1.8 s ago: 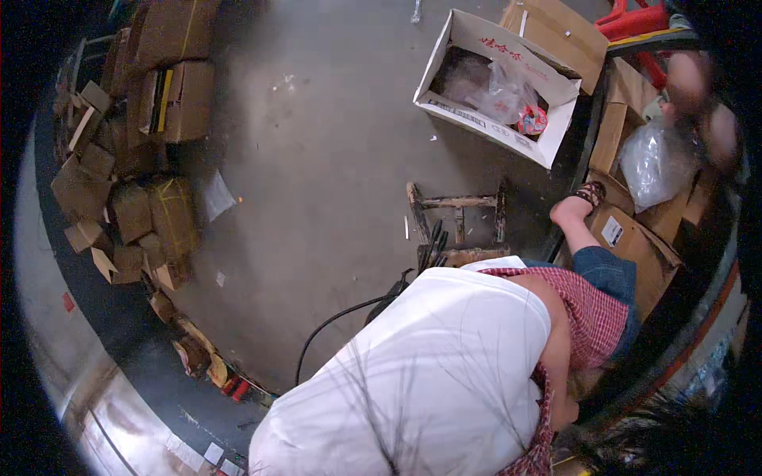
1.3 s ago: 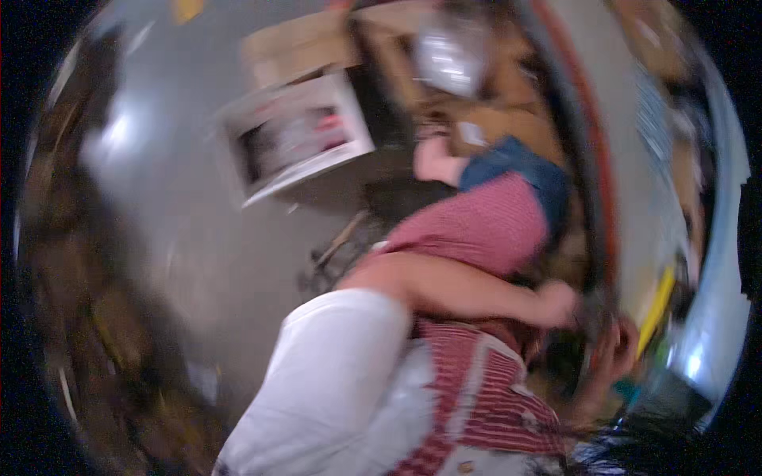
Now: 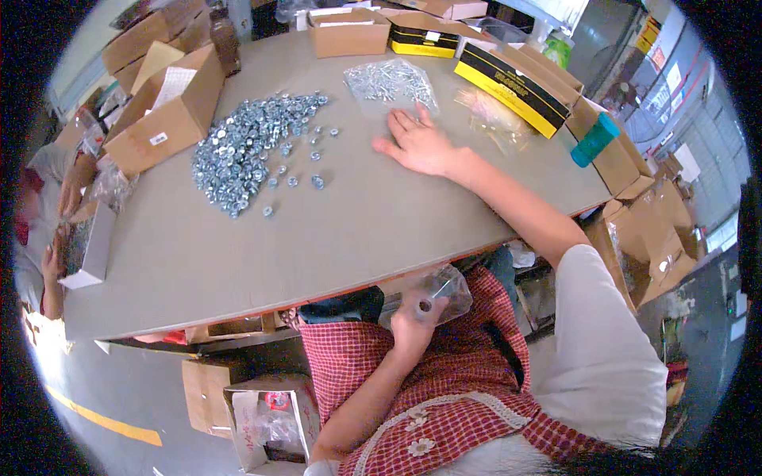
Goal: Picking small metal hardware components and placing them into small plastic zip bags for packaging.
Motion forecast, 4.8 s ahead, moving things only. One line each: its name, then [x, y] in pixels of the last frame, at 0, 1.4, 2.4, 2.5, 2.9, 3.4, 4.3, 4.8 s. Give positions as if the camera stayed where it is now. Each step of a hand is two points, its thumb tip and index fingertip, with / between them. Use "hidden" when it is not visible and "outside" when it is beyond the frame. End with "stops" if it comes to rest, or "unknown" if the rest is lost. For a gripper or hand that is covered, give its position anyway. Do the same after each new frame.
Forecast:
small zip bag of screws and nuts: [424, 302] [415, 305] hidden hidden hidden hidden [576, 332] [574, 306]
left hand: [444, 301]/[427, 301] [436, 313]/[427, 299] [492, 399]/[498, 396] [489, 393]/[495, 390] [492, 353]/[498, 350] [517, 299]/[524, 296] [572, 303]/[566, 305] [562, 285]/[560, 287]
right hand: [378, 145]/[393, 115] [413, 275]/[406, 243] [473, 366]/[482, 350] [475, 368]/[483, 351] [489, 373]/[491, 345] [516, 306]/[520, 301] [597, 334]/[588, 330] [575, 335]/[581, 316]

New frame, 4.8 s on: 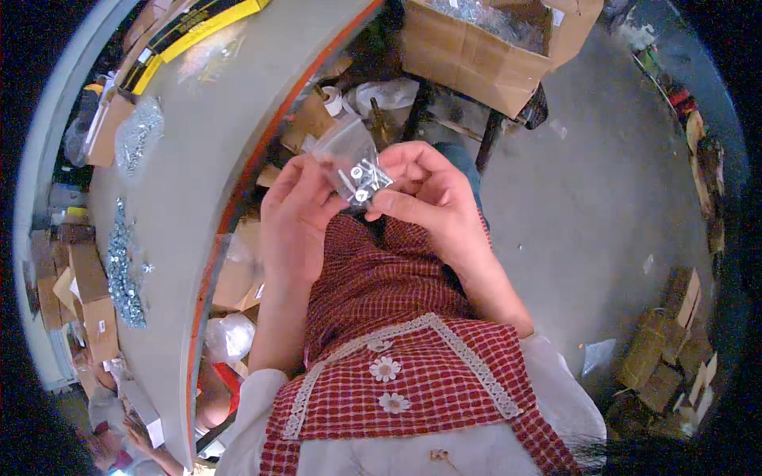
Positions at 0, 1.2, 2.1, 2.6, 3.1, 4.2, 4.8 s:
small zip bag of screws and nuts: [354, 165] [516, 7] hidden hidden hidden hidden hidden
left hand: [306, 164]/[321, 160] [505, 9]/[494, 1] [577, 130]/[580, 126] [504, 238]/[505, 233] [492, 257]/[480, 249] [482, 371]/[483, 374] [522, 439]/[511, 434]
right hand: [379, 200]/[381, 165] [532, 28]/[539, 20] [602, 278]/[605, 272] [516, 406]/[517, 409] [512, 393]/[510, 396] [572, 387]/[567, 391] [545, 426]/[544, 420]

